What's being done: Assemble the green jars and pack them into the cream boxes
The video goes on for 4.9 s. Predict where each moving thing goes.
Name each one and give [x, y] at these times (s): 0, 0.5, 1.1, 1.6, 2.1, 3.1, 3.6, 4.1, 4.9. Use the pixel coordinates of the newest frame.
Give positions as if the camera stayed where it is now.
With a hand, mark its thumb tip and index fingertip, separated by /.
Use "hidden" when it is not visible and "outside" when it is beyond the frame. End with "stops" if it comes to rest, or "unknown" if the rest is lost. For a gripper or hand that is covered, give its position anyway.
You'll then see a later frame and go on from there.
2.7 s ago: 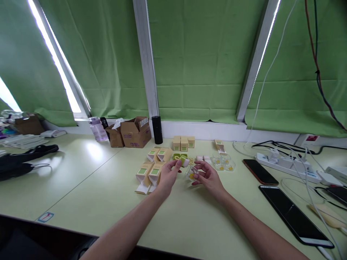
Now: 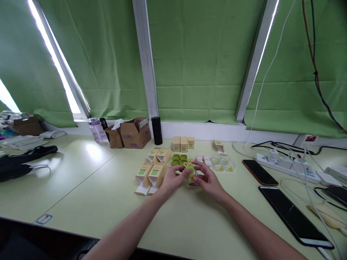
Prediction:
small clear jar with green lid: [191, 171] [192, 169] [194, 169] [200, 165] [197, 167] [190, 171] [191, 177] [192, 179] [192, 181]
left hand: [191, 169]/[190, 171] [187, 166]/[188, 164] [190, 174]/[189, 165] [187, 170]/[187, 165] [190, 170]/[188, 164] [190, 177]/[190, 166] [192, 182]/[192, 171] [194, 185]/[194, 174] [193, 188]/[195, 176]
right hand: [193, 177]/[192, 164] [195, 174]/[194, 162] [197, 171]/[196, 163] [205, 164]/[202, 161] [204, 167]/[202, 159] [208, 165]/[206, 162] [211, 167]/[206, 163] [210, 167]/[205, 163] [213, 164]/[209, 160]

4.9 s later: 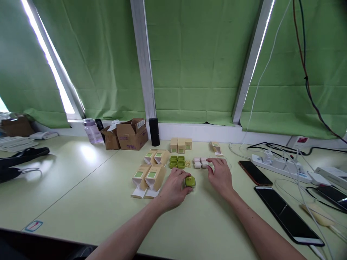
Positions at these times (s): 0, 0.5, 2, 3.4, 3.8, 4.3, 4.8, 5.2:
cream box with green label: [216, 147] [216, 147] [180, 155] [192, 175] [190, 175] [193, 173] [197, 166] [192, 164]
left hand: [191, 190]/[192, 178] [184, 175]/[186, 171] [179, 163]/[181, 157] [186, 178]/[183, 171] [184, 179]/[182, 175] [185, 179]/[185, 170] [187, 180]/[183, 162] [186, 179]/[181, 163]
right hand: [210, 166]/[206, 161] [219, 153]/[218, 153] [196, 180]/[190, 164] [204, 183]/[198, 177] [202, 183]/[195, 182] [203, 182]/[199, 174] [198, 179]/[206, 162] [200, 178]/[201, 166]

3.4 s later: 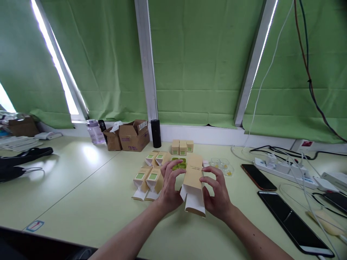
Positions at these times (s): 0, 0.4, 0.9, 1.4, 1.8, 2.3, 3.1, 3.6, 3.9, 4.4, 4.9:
cream box with green label: [194, 178] [191, 178] [194, 176] [198, 168] [193, 167] [193, 165] [190, 165] [191, 166] stops
left hand: [187, 181]/[184, 173] [185, 182]/[184, 177] [187, 182]/[187, 172] [188, 183]/[184, 164] [187, 181]/[183, 165] [185, 179]/[184, 164] [186, 175]/[186, 164] [187, 175]/[188, 166] [187, 176]/[188, 167] [187, 177]/[189, 168] [187, 182]/[190, 165]
right hand: [206, 186]/[200, 180] [204, 186]/[196, 185] [205, 185]/[200, 177] [200, 182]/[208, 164] [202, 181]/[203, 169] [202, 175]/[199, 166] [200, 178]/[197, 165] [198, 179]/[195, 167] [198, 178]/[196, 167] [199, 176]/[197, 168] [200, 175]/[198, 166]

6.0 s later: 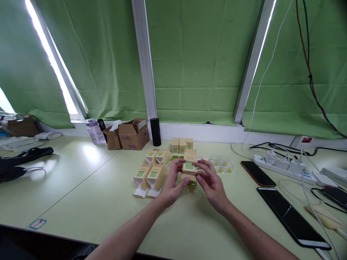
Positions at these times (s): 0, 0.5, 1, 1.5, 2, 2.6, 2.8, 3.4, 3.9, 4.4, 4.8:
small clear jar with green lid: [191, 186] [191, 186] [191, 186] [191, 186] [191, 186] [191, 186] [191, 186] [191, 186] [194, 181] [199, 178] [199, 179]
cream box with green label: [190, 164] [188, 164] [190, 163] [190, 162] [190, 162] [193, 157] [191, 156] [181, 159] [180, 164] [186, 176] [185, 176]
right hand: [198, 175]/[194, 165] [197, 177]/[193, 166] [196, 178]/[194, 165] [196, 177]/[194, 166] [197, 175]/[193, 169] [195, 177]/[191, 164] [196, 178]/[196, 160] [197, 183]/[194, 166] [199, 185]/[195, 175] [204, 182]/[200, 175] [203, 182]/[200, 175]

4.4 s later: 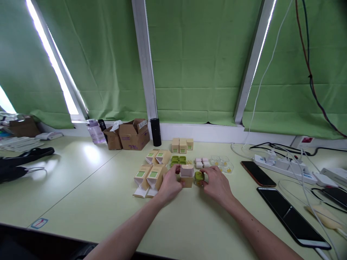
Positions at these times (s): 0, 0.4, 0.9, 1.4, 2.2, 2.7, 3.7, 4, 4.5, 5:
small clear jar with green lid: [199, 178] [199, 179] [199, 179] [199, 178] [201, 162] [197, 167] [191, 178] [190, 179] [189, 181] [189, 183]
cream box with green label: [187, 176] [186, 176] [186, 179] [186, 181] [188, 183] [189, 185] [189, 188] stops
left hand: [183, 184]/[182, 168] [180, 174]/[182, 172] [181, 169]/[183, 163] [180, 174]/[182, 163] [178, 180]/[184, 164] stops
right hand: [204, 182]/[200, 175] [204, 182]/[200, 175] [205, 182]/[201, 173] [205, 182]/[201, 173] [204, 168]/[204, 157] [200, 172]/[197, 162] [197, 186]/[192, 177] [195, 185]/[192, 179] [195, 178]/[193, 181] [194, 179]/[191, 182]

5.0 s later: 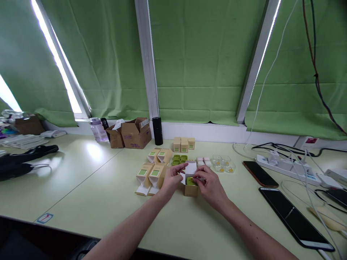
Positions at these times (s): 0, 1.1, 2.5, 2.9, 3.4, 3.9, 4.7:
left hand: [182, 180]/[188, 164] [183, 175]/[189, 165] [189, 179]/[187, 167] [188, 179]/[187, 167] [188, 179]/[187, 167] [189, 179]/[185, 164] [188, 178]/[188, 177]
right hand: [196, 178]/[192, 181] [203, 170]/[201, 168] [199, 176]/[200, 170] [196, 176]/[199, 170] [194, 177]/[197, 170] [194, 178]/[197, 171] [198, 178]/[196, 175]

